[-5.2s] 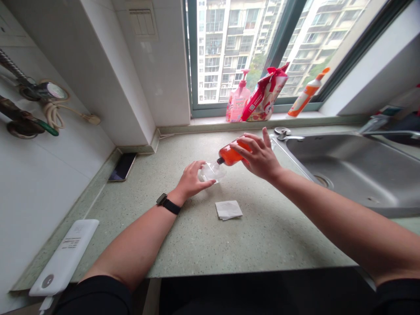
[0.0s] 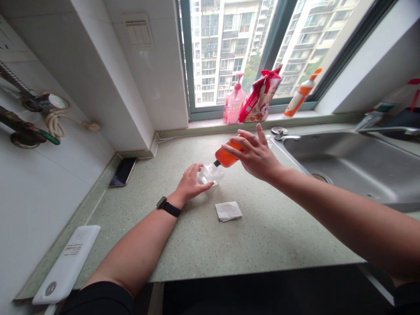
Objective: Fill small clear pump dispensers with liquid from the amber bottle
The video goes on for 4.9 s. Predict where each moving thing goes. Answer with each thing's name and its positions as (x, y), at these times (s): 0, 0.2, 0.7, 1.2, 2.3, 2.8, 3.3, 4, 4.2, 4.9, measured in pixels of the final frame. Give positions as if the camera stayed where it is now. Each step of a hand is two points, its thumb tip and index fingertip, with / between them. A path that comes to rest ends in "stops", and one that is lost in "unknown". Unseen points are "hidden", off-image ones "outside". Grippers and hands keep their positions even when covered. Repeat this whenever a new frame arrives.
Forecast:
amber bottle: (229, 153) (229, 153) (230, 156) (229, 159) (236, 156) stops
clear square dispenser bottle without pump: (207, 176) (207, 176) (207, 175) (208, 176) (212, 174) (211, 174) (211, 174) (213, 176) (215, 178) (215, 181)
folded white tissue: (228, 211) (228, 211) (228, 211) (228, 211) (228, 211) (228, 211) (229, 213) (233, 167) (235, 174) (225, 176)
right hand: (242, 154)/(221, 148) (241, 154)/(220, 148) (239, 158)/(225, 148) (237, 164)/(227, 148) (232, 164)/(240, 155) (241, 167)/(235, 167) (228, 209)/(228, 207) (238, 168)/(235, 164) (232, 174)/(227, 172) (228, 182)/(220, 180)

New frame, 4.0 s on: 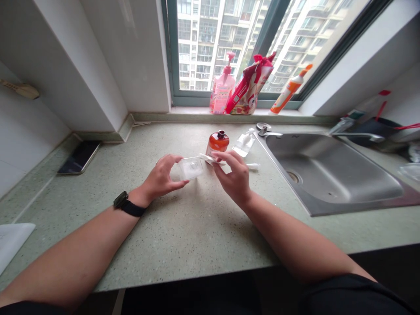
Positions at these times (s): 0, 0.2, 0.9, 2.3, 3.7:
folded white tissue: (209, 159) (210, 168) (198, 170) (199, 175) (195, 203)
right hand: (215, 162)/(211, 156) (208, 167)/(201, 165) (202, 176)/(193, 173) (202, 176)/(194, 175) (246, 161)/(245, 159)

